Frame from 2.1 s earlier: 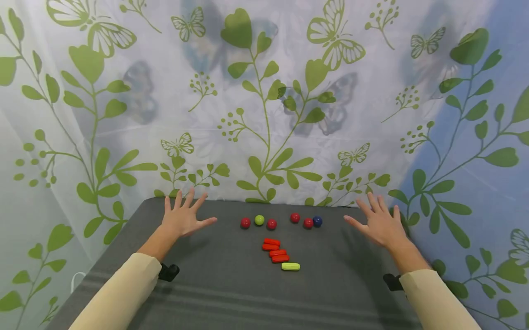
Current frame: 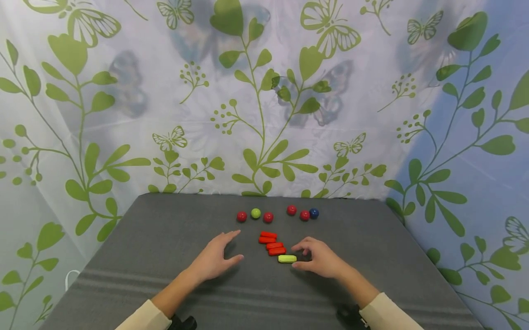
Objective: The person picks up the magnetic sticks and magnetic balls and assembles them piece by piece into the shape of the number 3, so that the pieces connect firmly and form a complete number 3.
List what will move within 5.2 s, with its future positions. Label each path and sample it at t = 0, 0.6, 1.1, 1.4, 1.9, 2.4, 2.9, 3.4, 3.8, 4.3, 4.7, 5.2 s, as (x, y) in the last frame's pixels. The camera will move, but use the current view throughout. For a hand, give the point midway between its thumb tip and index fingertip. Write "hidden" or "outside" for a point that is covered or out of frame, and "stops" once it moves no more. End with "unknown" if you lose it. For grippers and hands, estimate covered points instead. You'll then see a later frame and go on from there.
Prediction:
yellow-green magnetic stick: (287, 258) (287, 259) (287, 264) (285, 272) (277, 285) (272, 290) stops
left hand: (244, 246) (255, 262) (260, 275) (263, 280) (270, 287) (270, 294) stops
right hand: (296, 259) (295, 263) (294, 269) (292, 277) (285, 289) (280, 295) (279, 296) (281, 293) (287, 284) (292, 272) (304, 253) (314, 231)

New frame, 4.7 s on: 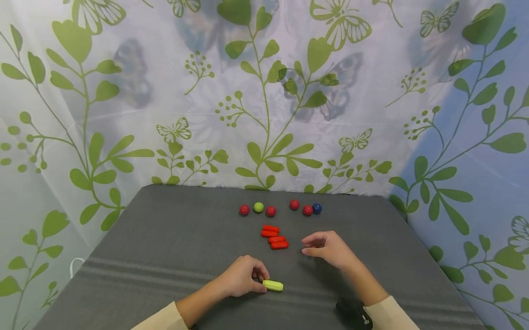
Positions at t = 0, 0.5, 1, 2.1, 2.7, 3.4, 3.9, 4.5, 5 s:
blue magnetic ball: (317, 209) (317, 209) (317, 209) (317, 208) (317, 208) (317, 208) (317, 208) (318, 214) (317, 227)
right hand: (307, 248) (318, 226) (322, 213) (323, 207) (322, 207) (321, 206) (322, 208) (323, 214) (321, 227)

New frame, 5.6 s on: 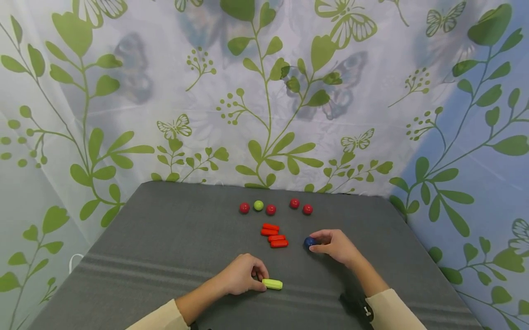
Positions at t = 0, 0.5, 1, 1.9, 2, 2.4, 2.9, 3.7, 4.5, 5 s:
blue magnetic ball: (310, 243) (306, 256) (298, 273) (290, 281) stops
left hand: (270, 288) (270, 288) (270, 287) (271, 285) (271, 286) (270, 284) (270, 285) (270, 284) (261, 265) (250, 232)
right hand: (314, 245) (310, 257) (303, 275) (295, 284) stops

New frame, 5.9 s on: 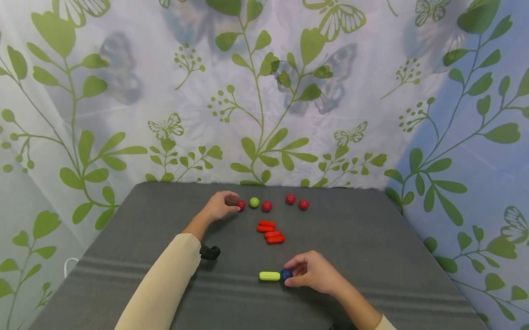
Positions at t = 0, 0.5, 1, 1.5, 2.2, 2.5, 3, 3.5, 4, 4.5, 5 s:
red magnetic ball: (241, 205) (240, 204) (240, 209) (236, 223) (242, 246) (243, 258) (242, 266) (245, 271) (251, 273) stops
left hand: (242, 204) (245, 205) (243, 209) (241, 225) (247, 250) (247, 262) (246, 270) (250, 275) (257, 277) (259, 277) (262, 276)

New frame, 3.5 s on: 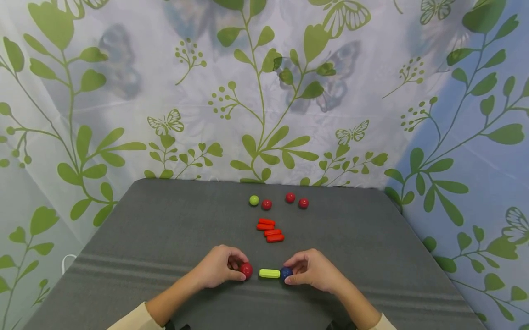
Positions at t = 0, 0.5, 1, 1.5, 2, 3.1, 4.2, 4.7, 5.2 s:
left hand: (250, 274) (257, 276) (259, 276) (262, 275) (269, 276) stops
right hand: (289, 277) (289, 277) (289, 276) (289, 276) (291, 268) (290, 241) (280, 237) stops

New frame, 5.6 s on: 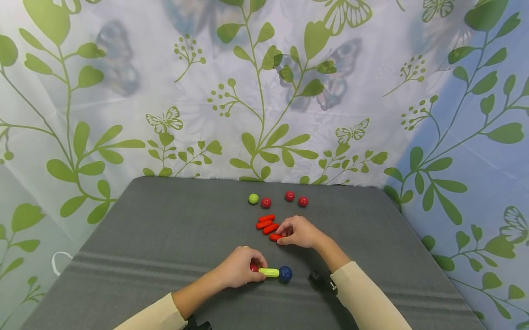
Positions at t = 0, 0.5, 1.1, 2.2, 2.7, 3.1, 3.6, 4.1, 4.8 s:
red magnetic stick: (278, 238) (280, 241) (282, 242) (285, 250) (284, 255) stops
right hand: (281, 241) (283, 244) (285, 245) (287, 252) (288, 257) (288, 258) (289, 258) (288, 256) (292, 248)

